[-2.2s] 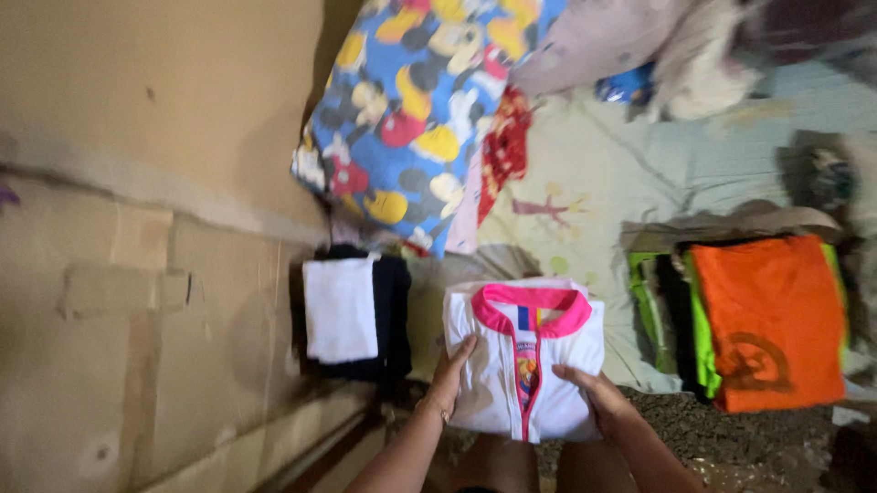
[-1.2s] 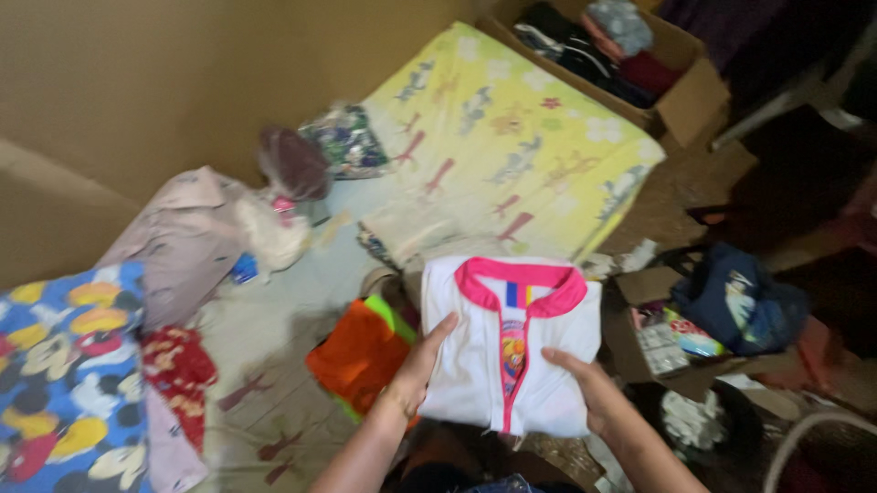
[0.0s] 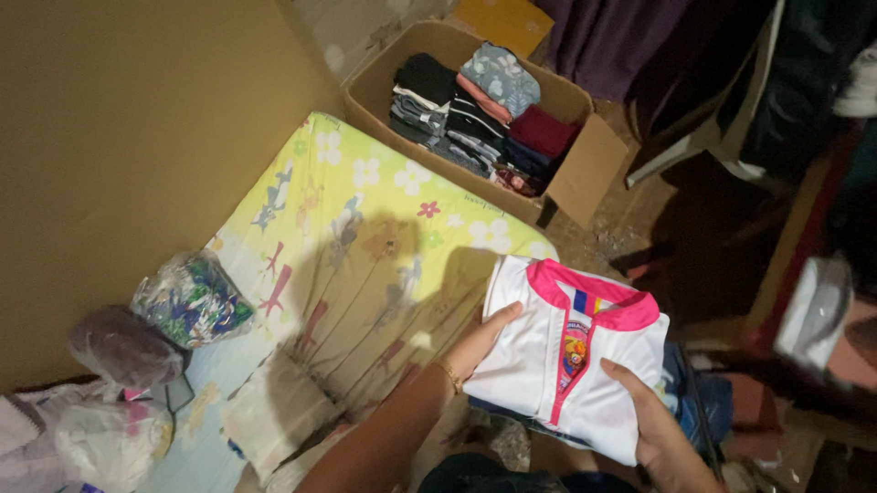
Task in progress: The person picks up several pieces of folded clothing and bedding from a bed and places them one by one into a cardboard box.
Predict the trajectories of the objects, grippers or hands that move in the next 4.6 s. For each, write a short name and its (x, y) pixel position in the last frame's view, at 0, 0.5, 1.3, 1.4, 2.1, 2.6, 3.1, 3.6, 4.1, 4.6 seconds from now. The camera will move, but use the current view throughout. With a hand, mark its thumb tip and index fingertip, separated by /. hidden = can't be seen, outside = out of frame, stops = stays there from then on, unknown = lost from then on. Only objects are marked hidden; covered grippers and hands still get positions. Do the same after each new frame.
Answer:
stack of folded clothes with white pink-collared top: (569, 356) (717, 182) outside outside outside outside (503, 27) (437, 125) (427, 156) (414, 160)
left hand: (516, 305)/(528, 306) (666, 144)/(651, 163) outside/(681, 1) outside outside outside (504, 49)/(499, 45) (440, 144)/(440, 139) (425, 180)/(424, 178) (414, 190)/(412, 185)
right hand: (605, 362)/(584, 363) (751, 180)/(718, 202) outside/(729, 4) outside outside outside (490, 25)/(498, 35) (427, 121)/(432, 125) (408, 147)/(410, 149) (393, 140)/(397, 145)

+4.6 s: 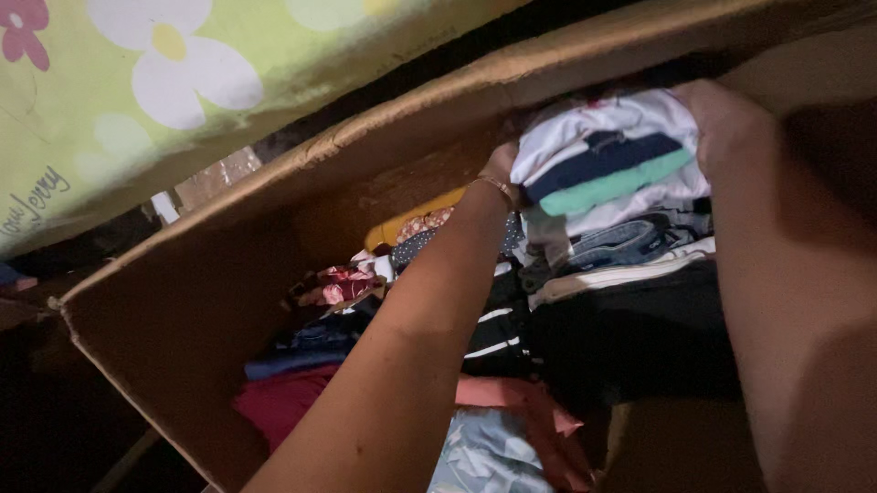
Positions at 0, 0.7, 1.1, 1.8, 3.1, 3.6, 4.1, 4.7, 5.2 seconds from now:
stack of folded clothes with white pink-collared top: (606, 157) (586, 132) (663, 85) (663, 85) (663, 85) (663, 85) hidden hidden hidden
left hand: (529, 136)/(549, 132) (476, 127)/(498, 135) (417, 293)/(409, 265) outside unknown
right hand: (679, 91)/(657, 107) (575, 203)/(573, 164) (649, 351)/(651, 316) outside unknown

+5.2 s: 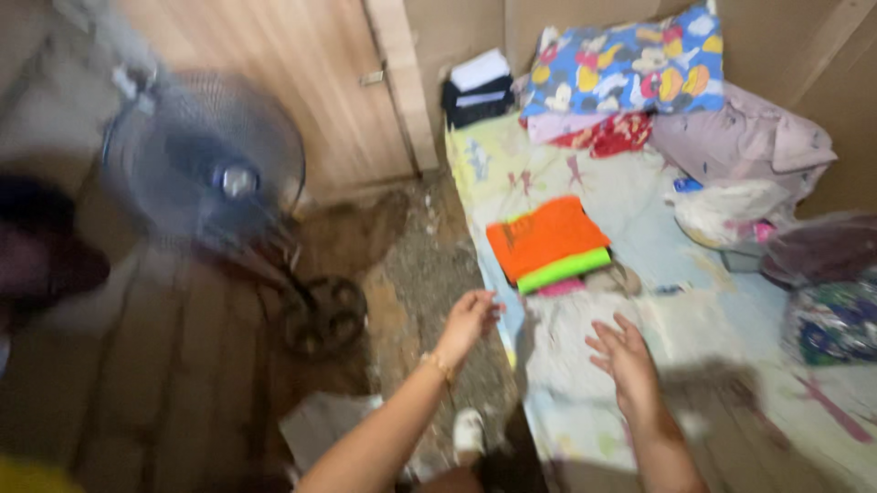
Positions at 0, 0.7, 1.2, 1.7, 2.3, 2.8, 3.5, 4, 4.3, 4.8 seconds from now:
white plastic bag of clothes: (729, 214) (729, 214) (729, 214) (729, 214) (729, 214) (708, 235) (629, 230) (614, 208) (645, 194) (651, 305)
clear bag with maroon cloth: (822, 249) (822, 249) (822, 249) (822, 249) (822, 249) (822, 249) (834, 273) (858, 440) outside outside
clear bag with green-blue patterned cloth: (836, 323) (836, 323) (836, 323) (836, 323) (836, 323) (836, 323) outside (754, 462) (618, 456) (395, 447)
left hand: (489, 293)/(497, 294) (498, 195)/(501, 196) (525, 189)/(517, 173) (550, 181)/(547, 190) (602, 172)/(587, 177) (722, 175)/(690, 173) (663, 176)/(660, 179) (679, 143)/(674, 143) (694, 116)/(683, 121) (702, 197)/(706, 205)
right hand: (602, 327)/(618, 317) (546, 208)/(561, 232) (554, 199)/(561, 228) (568, 215)/(569, 234) (617, 228)/(622, 248) (726, 252)/(751, 267) (824, 246)/(847, 256) (859, 326)/(865, 354) (687, 385)/(687, 404) (446, 438)/(455, 455)

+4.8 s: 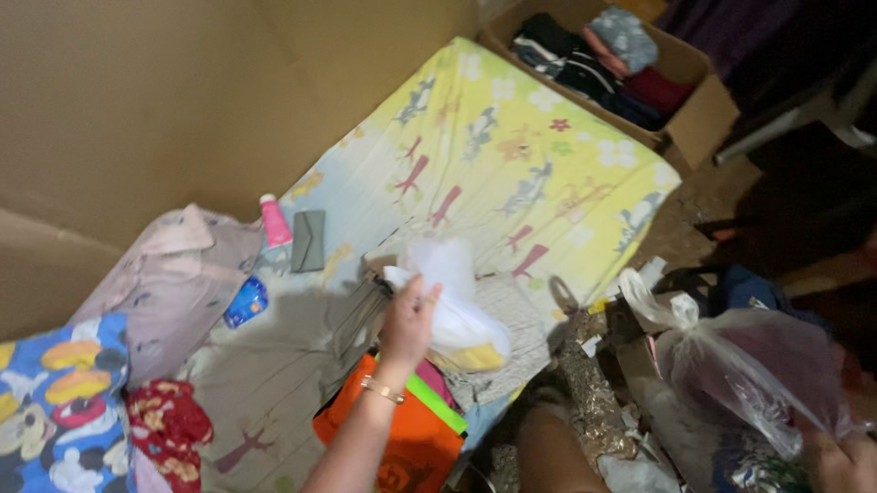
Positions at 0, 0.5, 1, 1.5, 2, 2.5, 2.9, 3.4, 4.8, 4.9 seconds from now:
white plastic bag of clothes: (449, 301) (679, 266) (684, 189) (622, 117) (595, 111) (612, 104) (594, 114) stops
clear bag with maroon cloth: (754, 377) (788, 301) (796, 144) (744, 65) (702, 24) outside outside outside (611, 80) (613, 77)
clear bag with green-blue patterned cloth: (767, 468) (779, 400) (781, 272) (733, 188) (678, 145) (701, 147) (633, 133) stops
left hand: (439, 282)/(432, 277) (715, 236)/(691, 234) (760, 153)/(740, 152) (694, 56)/(680, 55) (688, 59)/(684, 61) outside outside outside (599, 59)/(575, 51) (598, 60)/(575, 52)
right hand: (792, 411)/(786, 391) (838, 347)/(852, 373) (849, 172)/(862, 191) (787, 78)/(793, 94) (744, 33)/(737, 45) outside outside/(825, 13) outside/(736, 1) (612, 80)/(608, 79) (614, 75)/(613, 72)

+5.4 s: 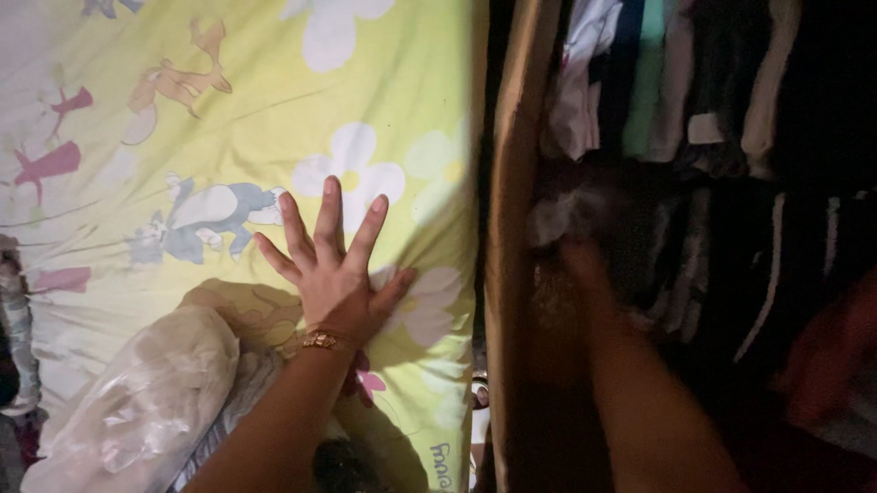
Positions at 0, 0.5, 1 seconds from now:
clear bag with maroon cloth: (589, 219) (568, 223) (568, 223)
clear bag with green-blue patterned cloth: (288, 438) (288, 438) (317, 490)
left hand: (414, 279)/(384, 205) (395, 263)/(353, 195) outside
right hand: (548, 232)/(569, 213) (551, 338)/(564, 314) outside

